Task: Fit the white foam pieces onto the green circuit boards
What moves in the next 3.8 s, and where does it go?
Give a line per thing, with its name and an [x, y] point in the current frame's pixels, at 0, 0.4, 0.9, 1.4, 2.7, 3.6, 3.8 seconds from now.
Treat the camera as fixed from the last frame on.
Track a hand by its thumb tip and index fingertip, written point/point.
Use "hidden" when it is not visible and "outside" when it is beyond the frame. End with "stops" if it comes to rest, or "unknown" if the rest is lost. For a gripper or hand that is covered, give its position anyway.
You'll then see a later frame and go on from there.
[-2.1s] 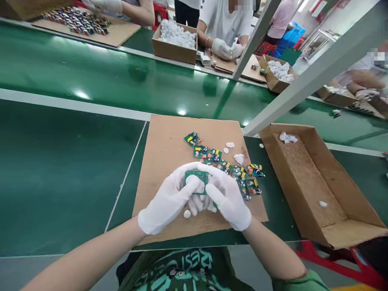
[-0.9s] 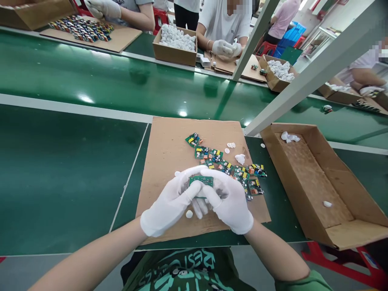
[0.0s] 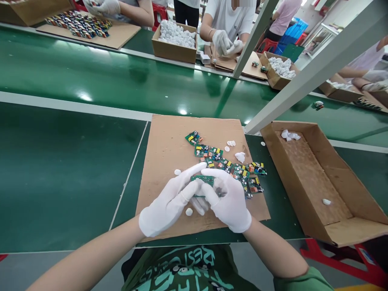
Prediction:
green circuit board: [202, 183] [202, 183] [198, 183] [201, 179] [189, 163] [193, 179] [192, 177]
left hand: [198, 179]/[206, 164] [208, 185]/[203, 164] [204, 173]/[205, 170] [200, 174]/[202, 161] [192, 165]/[189, 148] [203, 181]/[191, 156] [204, 179]/[194, 163]
right hand: [208, 182]/[203, 174] [210, 181]/[203, 172] [209, 185]/[198, 169] [201, 184]/[198, 168] [217, 173]/[207, 163] [304, 133]/[306, 133] [287, 132]/[292, 130]

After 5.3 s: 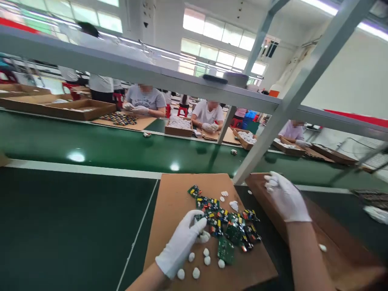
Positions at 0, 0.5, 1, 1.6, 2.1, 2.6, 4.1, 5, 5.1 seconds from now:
green circuit board: [200, 221] [196, 218] [196, 218] [182, 204] [187, 209] [186, 209] hidden [193, 216] [194, 217]
green circuit board: [226, 251] [226, 251] [226, 251] [226, 251] [226, 251] [215, 212] [220, 209] stops
white foam piece: hidden [229, 196] [254, 217] [243, 240] [234, 259] hidden hidden [251, 261] [248, 256]
left hand: [207, 214]/[205, 214] [199, 205]/[203, 208] [201, 210]/[204, 209] [180, 196]/[189, 198] [186, 197]/[189, 202] [186, 197]/[191, 201] unknown

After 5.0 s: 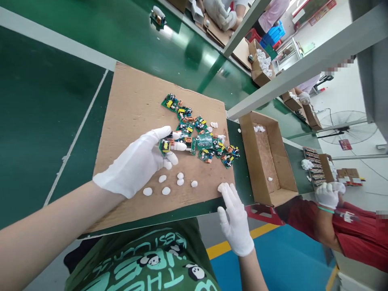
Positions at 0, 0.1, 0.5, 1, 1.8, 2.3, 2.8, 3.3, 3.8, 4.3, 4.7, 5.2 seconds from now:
green circuit board: [167, 145] [168, 146] [168, 151] [182, 155] [184, 159] [193, 159] [193, 162] [193, 162] [195, 161] [190, 164] [189, 163] [186, 165]
white foam piece: [221, 188] [219, 185] [221, 190] [214, 164] [212, 160] [206, 160] [210, 163] [194, 171] [191, 172] [189, 165] [189, 164] [192, 166]
left hand: [173, 128]/[173, 137] [173, 129]/[176, 137] [176, 129]/[184, 141] [182, 137]/[195, 138] [180, 152]/[183, 137] [192, 163]/[192, 142] [195, 171]/[193, 143] [194, 159]/[192, 143] [191, 155]/[183, 173] [184, 138]/[191, 167] [187, 149]/[186, 165] [187, 149]/[198, 156]
right hand: [219, 205]/[222, 185] [215, 199]/[218, 179] [225, 195]/[220, 186] [217, 163]/[215, 155] [220, 168]/[212, 156] [210, 168]/[209, 159] [218, 181]/[212, 156] [193, 180]/[207, 151] [200, 189]/[197, 170] [193, 183]/[200, 155] [195, 181]/[188, 159] [195, 171]/[196, 154]

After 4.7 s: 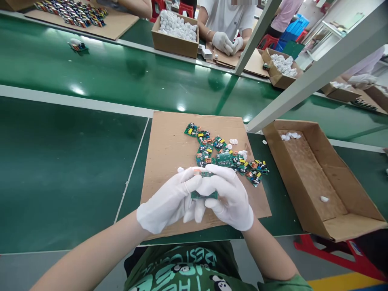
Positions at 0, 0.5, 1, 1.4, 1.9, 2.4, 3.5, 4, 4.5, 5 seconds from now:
green circuit board: [204, 186] [203, 187] [202, 186] [203, 186] [201, 184] [202, 183] [196, 181] [196, 183] [195, 181] [201, 178]
white foam piece: [205, 187] [208, 188] [207, 188] [203, 185] [199, 184] [202, 181] [196, 178] [196, 181] [197, 180] [204, 172]
left hand: [203, 173]/[204, 186] [203, 173]/[215, 177] [205, 172]/[212, 175] [203, 168]/[209, 190] [196, 164]/[206, 193] [198, 168]/[205, 187] [193, 166]/[202, 191] [193, 165]/[200, 191] [209, 172]/[207, 187] [192, 159]/[213, 182]
right hand: [210, 203]/[203, 183] [209, 194]/[208, 179] [201, 190]/[202, 179] [204, 195]/[203, 178] [200, 199]/[203, 171] [204, 191]/[205, 171] [205, 191]/[208, 174] [206, 194]/[203, 178] [204, 190]/[205, 168] [211, 185]/[214, 156]

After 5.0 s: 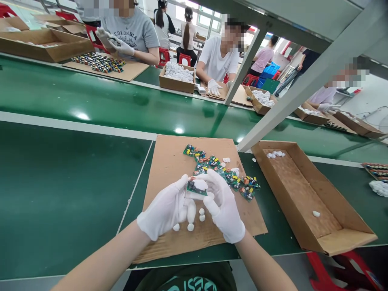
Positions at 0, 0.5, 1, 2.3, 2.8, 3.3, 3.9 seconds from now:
green circuit board: [198, 187] [203, 192] [200, 171] [200, 100] [192, 99] stops
white foam piece: [201, 184] [205, 192] [204, 172] hidden [192, 97] stops
left hand: [190, 175]/[209, 196] [199, 188]/[198, 169] [187, 172]/[201, 176] unknown
right hand: [206, 195]/[209, 171] [207, 202]/[208, 172] [203, 180]/[202, 152] [205, 106]/[210, 108] unknown

